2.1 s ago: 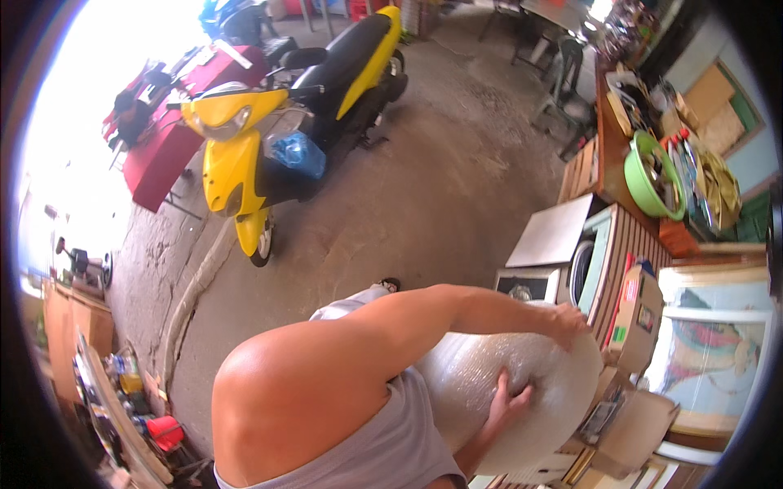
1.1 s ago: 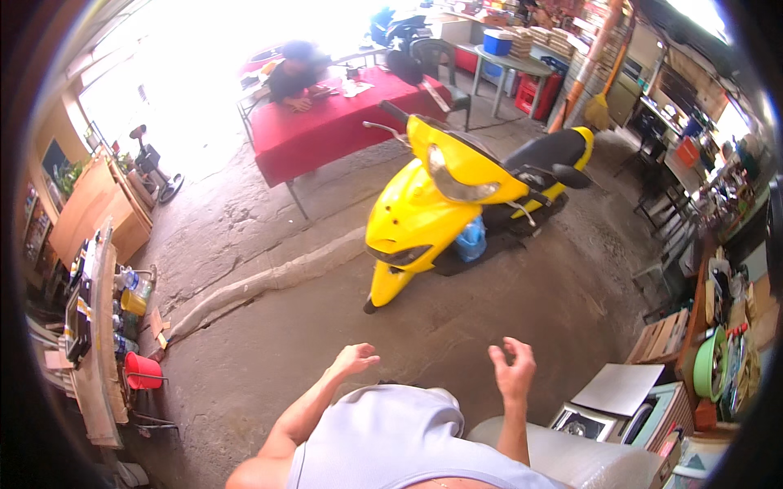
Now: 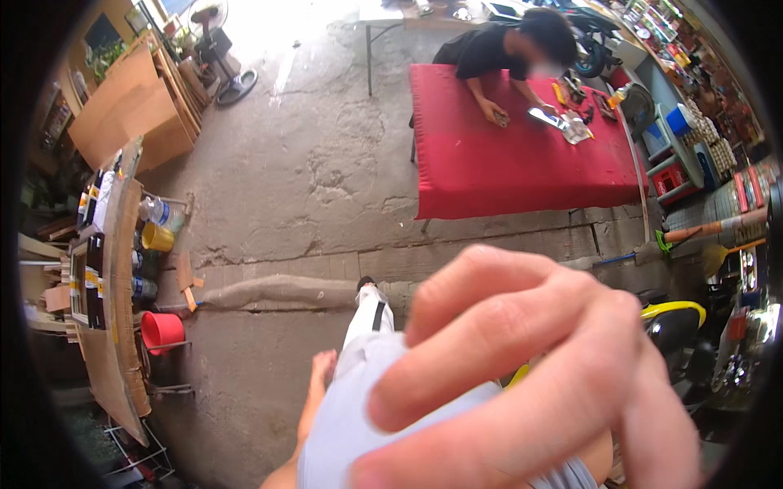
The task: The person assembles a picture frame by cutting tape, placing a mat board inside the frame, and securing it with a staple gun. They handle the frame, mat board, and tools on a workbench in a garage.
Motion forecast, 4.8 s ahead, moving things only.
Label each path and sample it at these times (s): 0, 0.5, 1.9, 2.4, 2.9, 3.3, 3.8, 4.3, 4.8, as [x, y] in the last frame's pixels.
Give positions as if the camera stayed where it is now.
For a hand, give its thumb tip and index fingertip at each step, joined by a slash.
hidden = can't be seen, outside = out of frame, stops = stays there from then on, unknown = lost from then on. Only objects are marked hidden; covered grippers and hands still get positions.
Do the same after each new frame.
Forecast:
yellow-handled scissors: hidden hidden [461, 13] [461, 13] [461, 13] [461, 13] [462, 15] [501, 3] [511, 14]
left hand: [336, 351]/[335, 354] [295, 195]/[295, 197] [417, 14]/[407, 12] [424, 12]/[409, 7] [491, 17]/[476, 18] [490, 20]/[480, 20] [465, 24]/[454, 20] [501, 10]/[494, 7] [486, 16]/[483, 9]
right hand: outside outside [447, 35]/[453, 39] [458, 27]/[464, 31] [517, 24]/[524, 25] [513, 25]/[518, 28] [490, 10]/[491, 10] [498, 9]/[499, 13] [509, 14]/[505, 24]

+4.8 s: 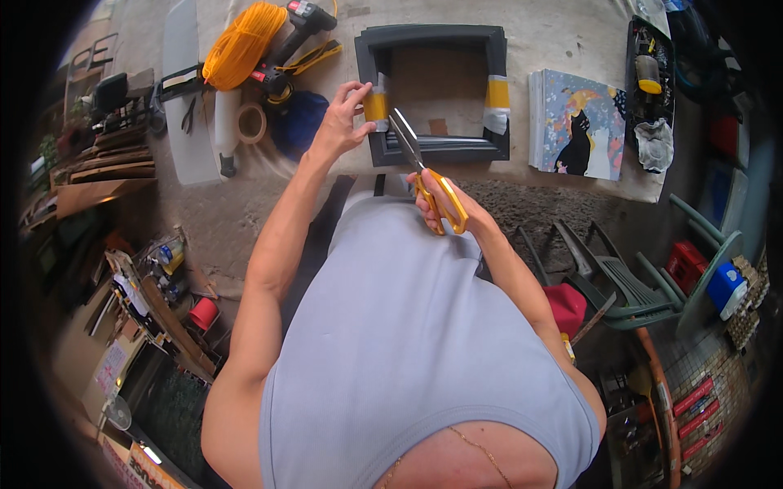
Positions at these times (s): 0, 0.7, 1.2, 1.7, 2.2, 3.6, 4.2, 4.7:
yellow-handled scissors: [426, 181] [414, 180] [403, 177] [404, 156] [456, 168] [489, 163] [490, 135] [535, 134]
left hand: [373, 125]/[373, 84] [375, 119]/[374, 97] [376, 118]/[375, 97] [375, 115]/[374, 100] [362, 110]/[360, 98] [510, 65]/[505, 32] [514, 43]/[507, 30] [494, 103]/[493, 82]
right hand: [423, 168]/[410, 186] [414, 168]/[399, 189] [398, 161]/[387, 185] [399, 135]/[390, 167] [440, 168]/[442, 173] [468, 154]/[498, 175] [469, 127]/[501, 147] [511, 119]/[537, 129]

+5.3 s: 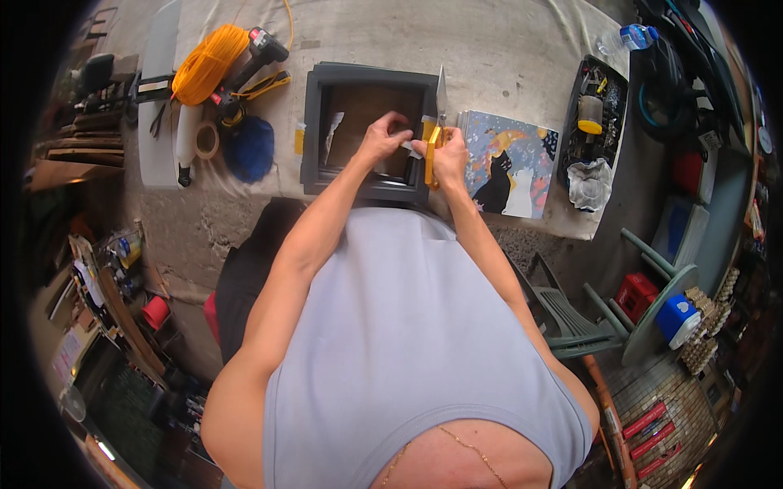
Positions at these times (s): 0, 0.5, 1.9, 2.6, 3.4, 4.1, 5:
yellow-handled scissors: [434, 137] [440, 134] [478, 59] [467, 68] [476, 70] stops
plastic band with yellow tape: [300, 139] [300, 139] [300, 139] [311, 141] [254, 162] [274, 130] [504, 270]
plastic band with yellow tape: [416, 142] [408, 143] [252, 171] [249, 167] [246, 162] [270, 130] [507, 276]
left hand: [410, 130]/[406, 120] [414, 166]/[407, 159] [241, 151]/[245, 142] [307, 119]/[307, 131] [251, 128]/[249, 142] [280, 134]/[270, 112] [504, 263]/[511, 246]
right hand: [413, 142]/[442, 132] [417, 136]/[443, 133] [479, 71]/[490, 65] [461, 63]/[471, 59] [262, 163]/[272, 119] [282, 120]/[285, 115] [503, 268]/[510, 248]

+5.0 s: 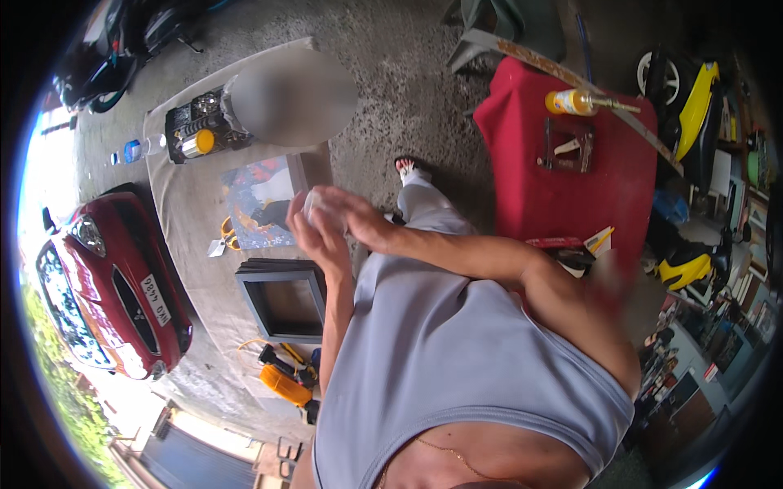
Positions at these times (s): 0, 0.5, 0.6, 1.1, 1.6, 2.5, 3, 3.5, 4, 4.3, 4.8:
plastic band with yellow tape: [321, 210] [400, 170] [411, 173] [510, 158] [546, 174] [450, 353] [411, 395] [419, 425] [451, 442] [473, 451] [491, 442]
plastic band with yellow tape: [321, 210] [396, 169] [408, 172] [509, 157] [546, 174] [449, 349] [411, 391] [419, 423] [451, 441] [473, 450] [489, 440]
left hand: [315, 212]/[305, 200] [408, 194]/[404, 168] [420, 195]/[419, 168] [505, 168]/[508, 158] [538, 174]/[538, 165] [447, 344]/[454, 348] [412, 390]/[415, 391] [421, 422]/[420, 418] [457, 437]/[453, 435] [478, 448]/[474, 446] [513, 429]/[512, 427]
right hand: [325, 204]/[314, 191] [406, 155]/[399, 155] [417, 156]/[408, 157] [530, 157]/[507, 151] [552, 186]/[541, 178] [443, 361]/[443, 349] [392, 385]/[393, 378] [417, 427]/[413, 427] [453, 443]/[453, 444] [474, 451]/[474, 451] [488, 439]/[489, 440]

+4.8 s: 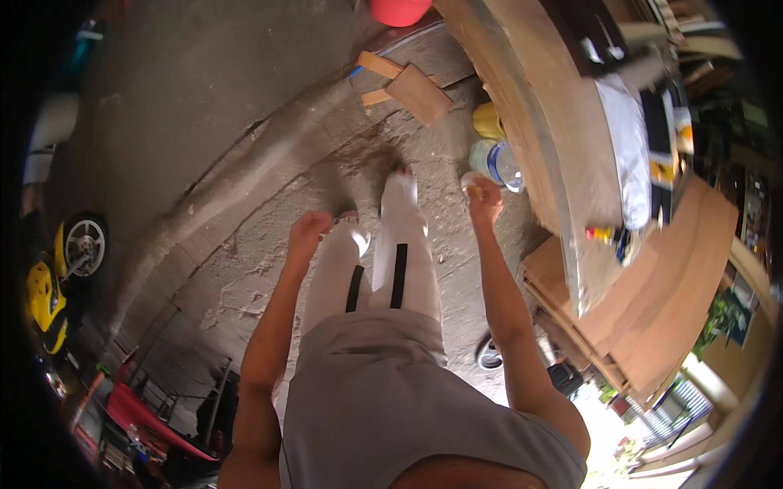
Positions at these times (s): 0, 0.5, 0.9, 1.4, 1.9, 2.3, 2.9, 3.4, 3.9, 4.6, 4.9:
small brown plywood board: [418, 94] [418, 94] [419, 96] [443, 79] [546, 115] [541, 117] [552, 116] [557, 130] [494, 93] stops
wooden strip: [379, 65] [379, 65] [379, 65] [398, 68] [409, 71] [406, 72] [416, 70] [435, 68] [470, 89] hidden hidden
wooden strip: [377, 97] [377, 97] [377, 97] [398, 74] [408, 76] [407, 78] [416, 76] [435, 74] [463, 94] hidden hidden
left hand: [326, 218]/[329, 217] [371, 115]/[364, 114] [376, 102]/[377, 89] [374, 75]/[375, 72] [371, 75]/[377, 64] [367, 77]/[370, 70] [383, 81]/[387, 66] [404, 80]/[409, 66] [456, 99]/[466, 85] [350, 87]/[347, 82] [345, 169]/[348, 171]
right hand: [469, 189]/[476, 182] [526, 120]/[535, 121] [436, 102]/[446, 89] [469, 99]/[473, 98] [554, 136]/[557, 140] [532, 137]/[550, 149] [552, 140]/[559, 140] [544, 151]/[548, 147] [469, 105]/[467, 82] [538, 118]/[551, 128] [433, 124]/[433, 122]

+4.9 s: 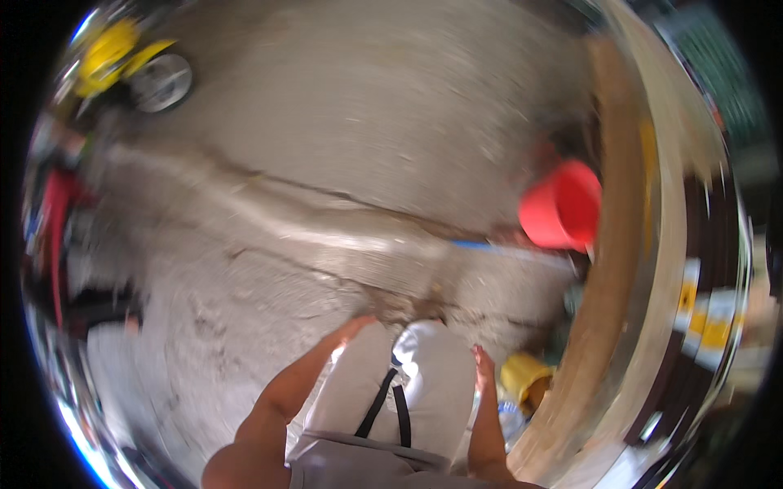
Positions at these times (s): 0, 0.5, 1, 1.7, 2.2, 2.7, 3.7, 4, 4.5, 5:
stack of dark picture frames: hidden [60, 353] [60, 353] [60, 353] [60, 353] [66, 347] [65, 367] [75, 386] [79, 390] [81, 391]
left hand: [375, 322]/[376, 322] [284, 442]/[286, 434] [189, 436]/[195, 438] [101, 396]/[107, 400] [77, 384]/[79, 384] [67, 348]/[78, 357] [69, 372]/[72, 372] [81, 395]/[83, 394] [83, 398]/[89, 407] [71, 353]/[75, 359]
right hand: [476, 353]/[477, 349] [362, 342]/[368, 335] [169, 327]/[176, 326] [62, 356]/[65, 353] [54, 326]/[51, 315] [64, 333]/[65, 328] [62, 353]/[66, 355] [71, 372]/[73, 374] [75, 374]/[76, 375] [64, 330]/[66, 331]

